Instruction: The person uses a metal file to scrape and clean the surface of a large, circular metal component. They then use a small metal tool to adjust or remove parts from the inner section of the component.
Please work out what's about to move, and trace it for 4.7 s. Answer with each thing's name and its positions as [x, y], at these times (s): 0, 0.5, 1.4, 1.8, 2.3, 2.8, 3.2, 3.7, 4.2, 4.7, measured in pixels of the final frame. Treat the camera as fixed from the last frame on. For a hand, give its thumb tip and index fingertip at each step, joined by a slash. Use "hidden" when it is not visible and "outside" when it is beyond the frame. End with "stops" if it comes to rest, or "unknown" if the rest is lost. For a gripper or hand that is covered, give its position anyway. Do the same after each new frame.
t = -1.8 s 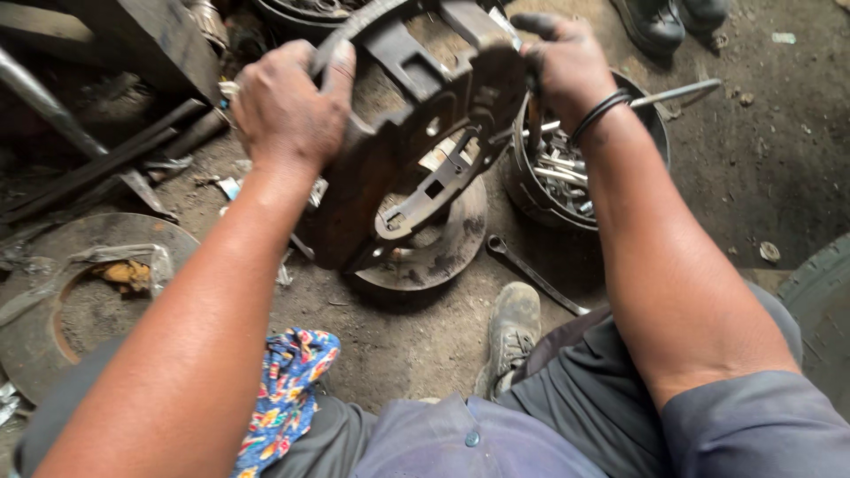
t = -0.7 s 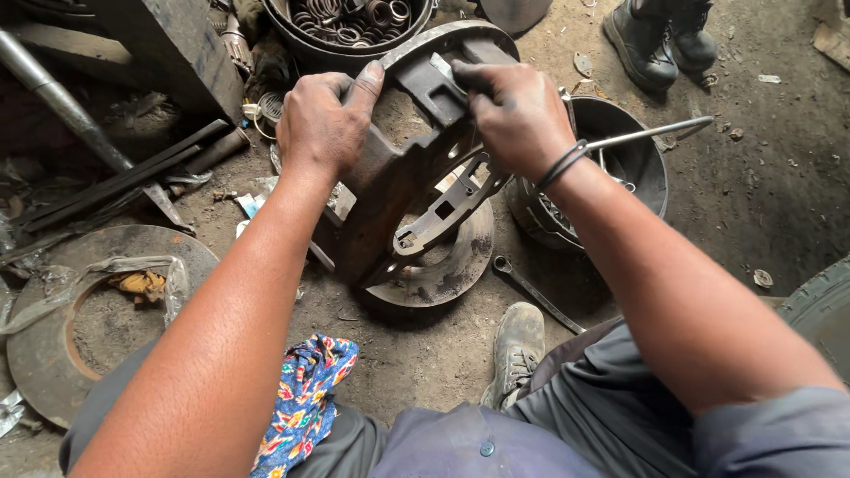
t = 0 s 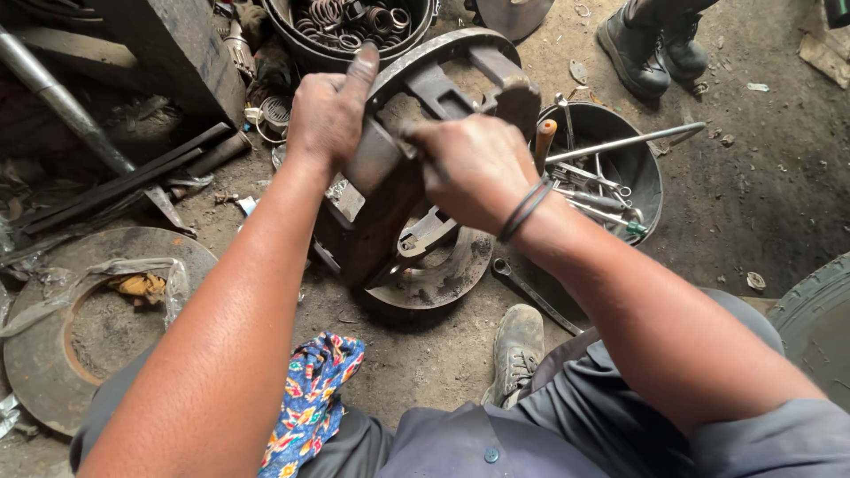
large round metal clutch cover: [414, 159] [419, 160] [427, 164] [428, 161] [424, 155] [442, 157] [463, 163] [460, 171] [454, 163] [447, 161]
small flat metal file: [401, 139] [369, 171] [388, 192] [341, 213] [403, 161] [471, 103] [537, 114] [523, 97] [482, 100] [510, 78]
left hand: [368, 48]/[345, 122] [338, 38]/[370, 93] [363, 44]/[341, 114] [359, 45]/[339, 112] [347, 121]/[339, 152] [412, 118]/[387, 177] [467, 83]/[430, 119] [421, 123]/[390, 174] [393, 97]/[377, 156] [384, 95]/[367, 149]
right hand: [432, 138]/[407, 122] [400, 208]/[376, 180] [423, 228]/[387, 189] [400, 260]/[365, 209] [436, 200]/[409, 160] [491, 143]/[484, 92] [542, 139]/[542, 97] [529, 117]/[524, 91] [506, 124]/[491, 104] [513, 103]/[500, 91]

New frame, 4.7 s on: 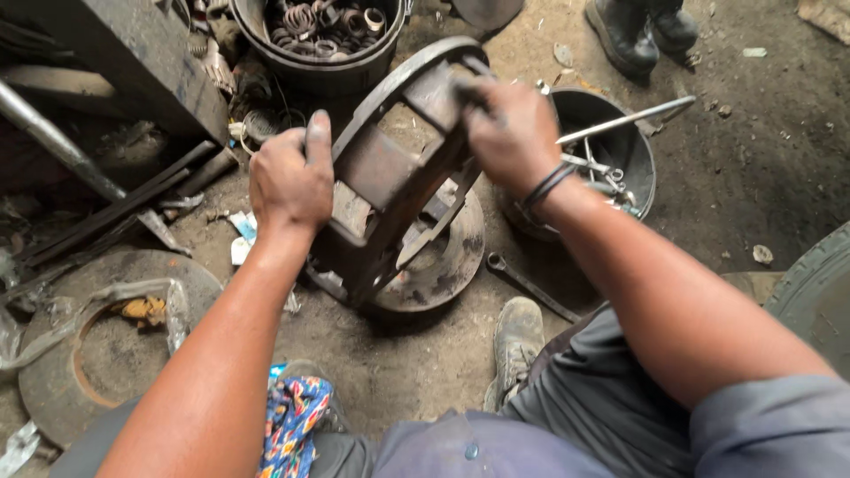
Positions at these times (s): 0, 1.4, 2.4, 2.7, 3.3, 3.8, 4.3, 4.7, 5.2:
large round metal clutch cover: [401, 173] [393, 177] [386, 167] stops
small flat metal file: [454, 82] [389, 140] [366, 128] [365, 138] [371, 142] [326, 220] [372, 135] [371, 177] [404, 137]
left hand: [323, 112]/[317, 168] [310, 112]/[306, 172] [297, 99]/[297, 171] [297, 101]/[298, 173] [289, 100]/[291, 170] [278, 93]/[286, 163] [276, 96]/[280, 161] [271, 90]/[275, 157] [267, 88]/[273, 161]
right hand: [460, 108]/[447, 95] [422, 168]/[396, 135] [396, 172]/[380, 165] [389, 182]/[365, 160] [406, 183]/[378, 165] [398, 229]/[349, 216] [403, 184]/[378, 165] [401, 201]/[368, 184] [407, 151]/[405, 150]

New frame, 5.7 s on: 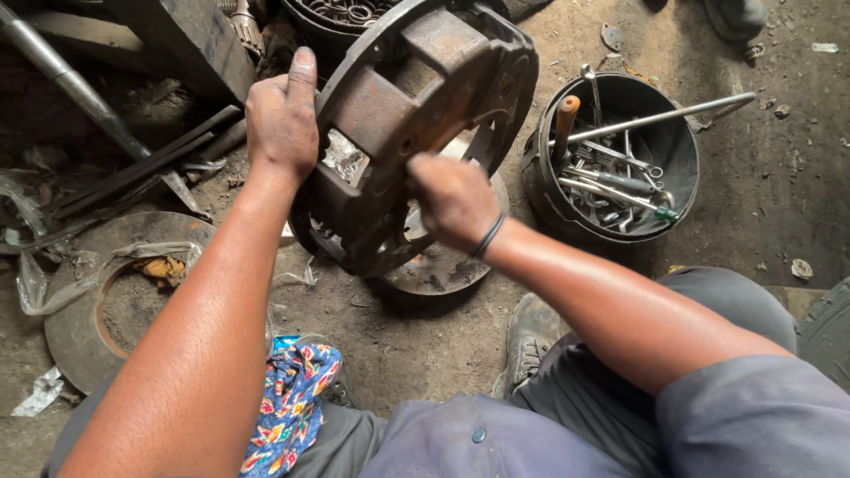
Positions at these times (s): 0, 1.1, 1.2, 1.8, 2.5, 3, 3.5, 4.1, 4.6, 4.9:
small flat metal file: hidden [421, 105] [418, 107] [397, 117] [371, 130] [382, 119] [393, 108] [386, 101] [381, 96] [400, 85]
right hand: [429, 173]/[416, 163] [445, 135]/[436, 128] [425, 169]/[418, 161] [421, 191]/[405, 183] [429, 138]/[426, 135] [431, 160]/[422, 149] [442, 130]/[438, 126] [417, 138]/[421, 130] [423, 85]/[436, 98] [448, 83]/[434, 72]

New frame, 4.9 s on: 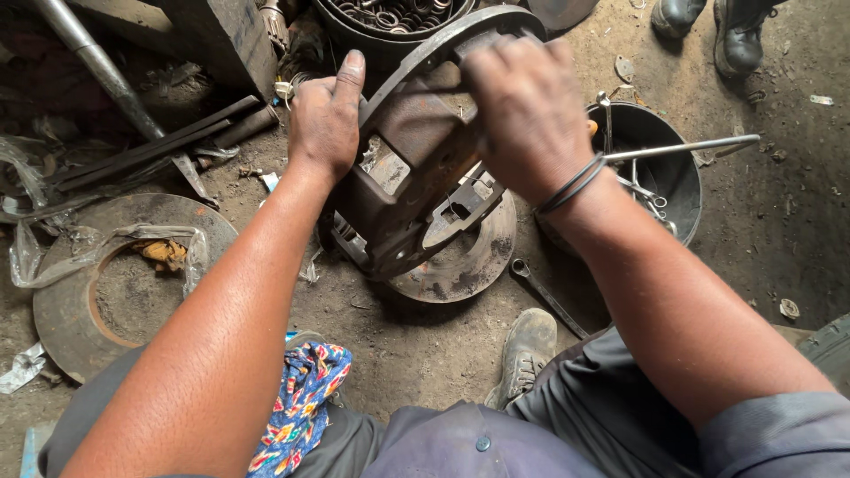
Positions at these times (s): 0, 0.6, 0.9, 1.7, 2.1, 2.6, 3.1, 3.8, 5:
large round metal clutch cover: [438, 143] [438, 144] [439, 145] [435, 145] [437, 146] [438, 142] [437, 146] [443, 142] [454, 151]
small flat metal file: [449, 90] hidden hidden hidden hidden hidden [465, 26] [375, 96] [490, 58]
left hand: [354, 51]/[350, 126] [341, 53]/[357, 124] [326, 45]/[343, 117] [313, 45]/[354, 115] [313, 45]/[346, 114] [310, 47]/[348, 115] [318, 47]/[350, 120] [316, 63]/[338, 119] [410, 60]/[403, 113]
right hand: [496, 93]/[485, 81] [448, 82]/[447, 86] [474, 72]/[475, 75] [433, 116]/[442, 112] [450, 82]/[470, 95] [458, 89]/[456, 93] [497, 46]/[483, 42] [419, 123]/[409, 103] [516, 104]/[513, 80]

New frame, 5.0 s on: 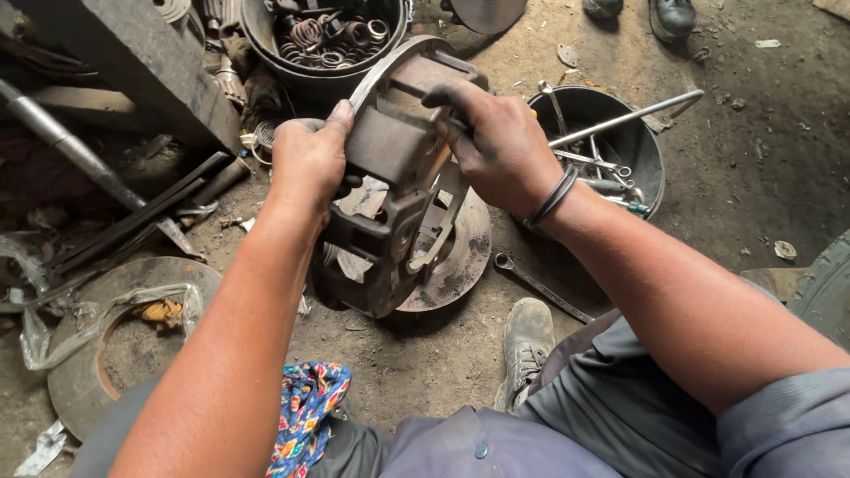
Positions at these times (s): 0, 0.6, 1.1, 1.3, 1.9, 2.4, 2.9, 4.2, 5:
small flat metal file: [409, 90] [392, 111] [379, 119] [359, 158] [363, 174] [366, 187] [365, 213] [350, 172] [335, 191]
left hand: [346, 102]/[351, 149] [339, 117]/[363, 152] [335, 118]/[353, 152] [318, 112]/[344, 160] [307, 103]/[315, 165] [298, 101]/[325, 150] [300, 104]/[316, 167] [259, 97]/[325, 128] [258, 99]/[320, 126]
right hand: [442, 125]/[435, 105] [417, 136]/[410, 135] [399, 144]/[403, 150] [395, 178]/[397, 177] [400, 187]/[390, 182] [406, 207]/[392, 191] [410, 226]/[401, 225] [387, 192]/[376, 186] [367, 216]/[356, 189]

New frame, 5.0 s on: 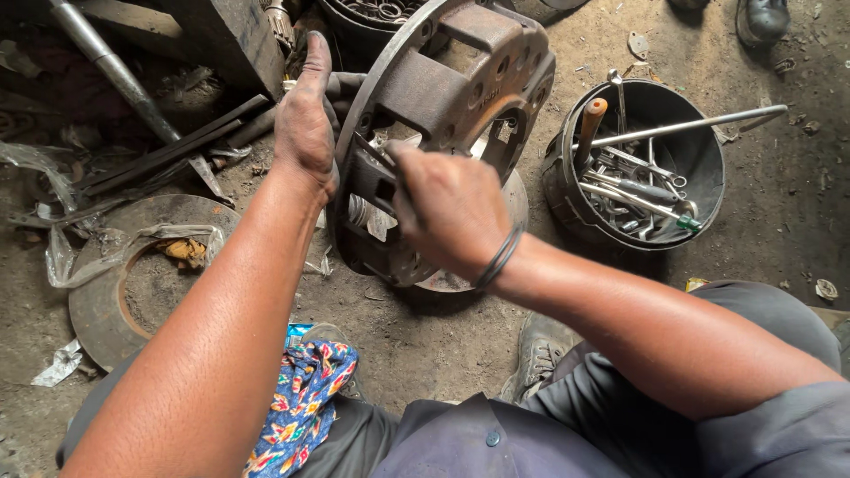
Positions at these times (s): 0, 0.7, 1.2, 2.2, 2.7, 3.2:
large round metal clutch cover: [441, 139] [435, 138] [440, 143] [435, 149] [435, 154] [429, 159]
small flat metal file: [376, 154] [354, 199] [363, 174] [369, 167] [358, 269] [383, 215]
left hand: [305, 40]/[366, 80] [305, 38]/[366, 83] [309, 35]/[362, 77] [338, 44]/[377, 85] [377, 77]/[384, 91] [403, 91]/[406, 102]
right hand: [407, 187]/[399, 155] [386, 233]/[372, 204] [387, 231]/[377, 207] [403, 233]/[390, 198] [409, 289]/[379, 260] [453, 249]/[423, 231]

